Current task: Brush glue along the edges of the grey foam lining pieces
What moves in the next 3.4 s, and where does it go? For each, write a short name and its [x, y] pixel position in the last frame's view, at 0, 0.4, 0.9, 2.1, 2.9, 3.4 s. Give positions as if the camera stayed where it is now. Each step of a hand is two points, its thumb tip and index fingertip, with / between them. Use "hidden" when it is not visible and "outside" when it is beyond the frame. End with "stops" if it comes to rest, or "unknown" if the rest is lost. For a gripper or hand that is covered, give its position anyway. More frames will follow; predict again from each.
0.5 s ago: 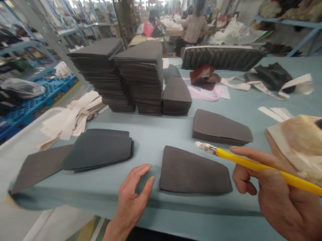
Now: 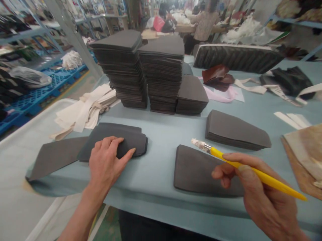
yellow-handled glue brush: [241, 167] [222, 174] [148, 146] [260, 159] [285, 177] [281, 173]
dark grey tapered lining piece: [115, 143] [110, 144] [107, 156] [193, 173] [219, 177] [216, 175]
left hand: [131, 147]/[123, 140] [123, 143]/[122, 144] [125, 166]/[127, 162] [173, 161]/[166, 154] [192, 163]/[180, 170] [190, 163]/[179, 169]
right hand: [235, 163]/[221, 159] [216, 173]/[204, 167] [130, 162]/[133, 156] [233, 161]/[238, 161] [254, 176]/[264, 179] [251, 174]/[264, 179]

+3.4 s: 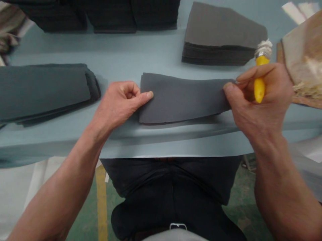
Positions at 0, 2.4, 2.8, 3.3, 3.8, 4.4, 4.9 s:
yellow-handled glue brush: [261, 70] [252, 78] [251, 78] [261, 81] outside outside outside
left hand: [153, 95]/[138, 105] [150, 94]/[135, 102] [150, 93]/[137, 103] [140, 83]/[128, 100] unknown
right hand: [225, 88]/[238, 86] [217, 92]/[228, 89] [216, 94]/[229, 90] [231, 91]/[238, 90] [288, 72]/[293, 64] outside outside

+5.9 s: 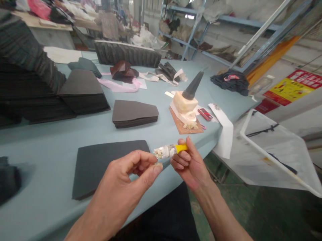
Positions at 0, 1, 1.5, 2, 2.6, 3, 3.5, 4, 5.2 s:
yellow-handled glue brush: [175, 149] [173, 158] [174, 161] [171, 165] [171, 170] [169, 172] [171, 178] [213, 186] [174, 192]
left hand: [161, 163]/[157, 171] [151, 172]/[147, 184] [144, 175]/[149, 183] [153, 186]/[155, 189] [146, 188]/[149, 210] [147, 194]/[146, 208] [143, 195]/[141, 209] [115, 205]/[112, 229] [133, 198]/[138, 204]
right hand: [188, 137]/[180, 143] [183, 141]/[180, 150] [179, 143]/[179, 155] [176, 149]/[175, 157] [177, 151]/[177, 162] [176, 154]/[175, 164] [178, 161]/[175, 172] [212, 170]/[209, 187] [178, 182]/[172, 195]

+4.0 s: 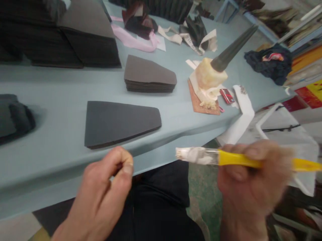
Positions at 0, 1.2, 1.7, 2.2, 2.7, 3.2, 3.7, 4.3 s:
yellow-handled glue brush: [241, 159] [192, 157] [189, 167] [186, 159] [183, 154] [177, 156] [178, 157] [194, 158]
left hand: [126, 156]/[123, 176] [142, 156]/[147, 162] [139, 157]/[143, 164] [133, 164]/[128, 185] [156, 160]/[156, 173] [155, 167]/[158, 174] [153, 167]/[155, 179] [130, 172]/[121, 193]
right hand: [248, 142]/[233, 160] [198, 148]/[188, 159] [190, 163]/[178, 167] unknown

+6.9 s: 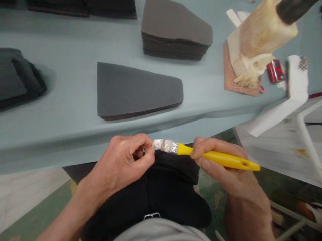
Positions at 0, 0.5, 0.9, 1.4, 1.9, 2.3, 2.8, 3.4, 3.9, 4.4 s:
yellow-handled glue brush: [200, 154] [201, 155] [203, 154] [206, 153] [202, 148] [202, 150] [259, 159] [188, 145] [184, 145] [183, 146]
left hand: [149, 146]/[151, 155] [147, 147]/[149, 157] [127, 144]/[129, 151] [150, 150]/[155, 155] [148, 146]/[153, 154] [146, 143]/[150, 153] [121, 150]/[121, 160] [147, 145]/[138, 170] [157, 147]/[160, 152] [158, 150]/[162, 155]

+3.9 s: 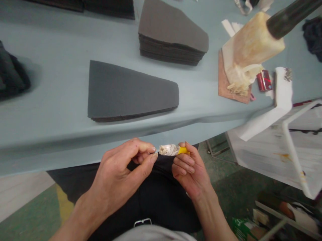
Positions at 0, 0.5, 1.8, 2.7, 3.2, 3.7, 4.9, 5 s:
yellow-handled glue brush: [178, 150] [177, 150] [211, 148] [188, 148] [184, 148] [183, 147] [215, 151] [204, 151]
left hand: [150, 152]/[153, 158] [151, 155]/[155, 161] [122, 153]/[122, 162] [156, 161]/[152, 170] [165, 156]/[169, 159] [164, 153]/[168, 160] [122, 154]/[122, 168] [128, 154]/[126, 174]
right hand: [185, 143]/[183, 148] [186, 142]/[183, 147] [221, 139]/[215, 145] [193, 140]/[191, 145] [192, 141]/[189, 146] [190, 139]/[188, 144] [222, 141]/[216, 146] [216, 141]/[209, 147]

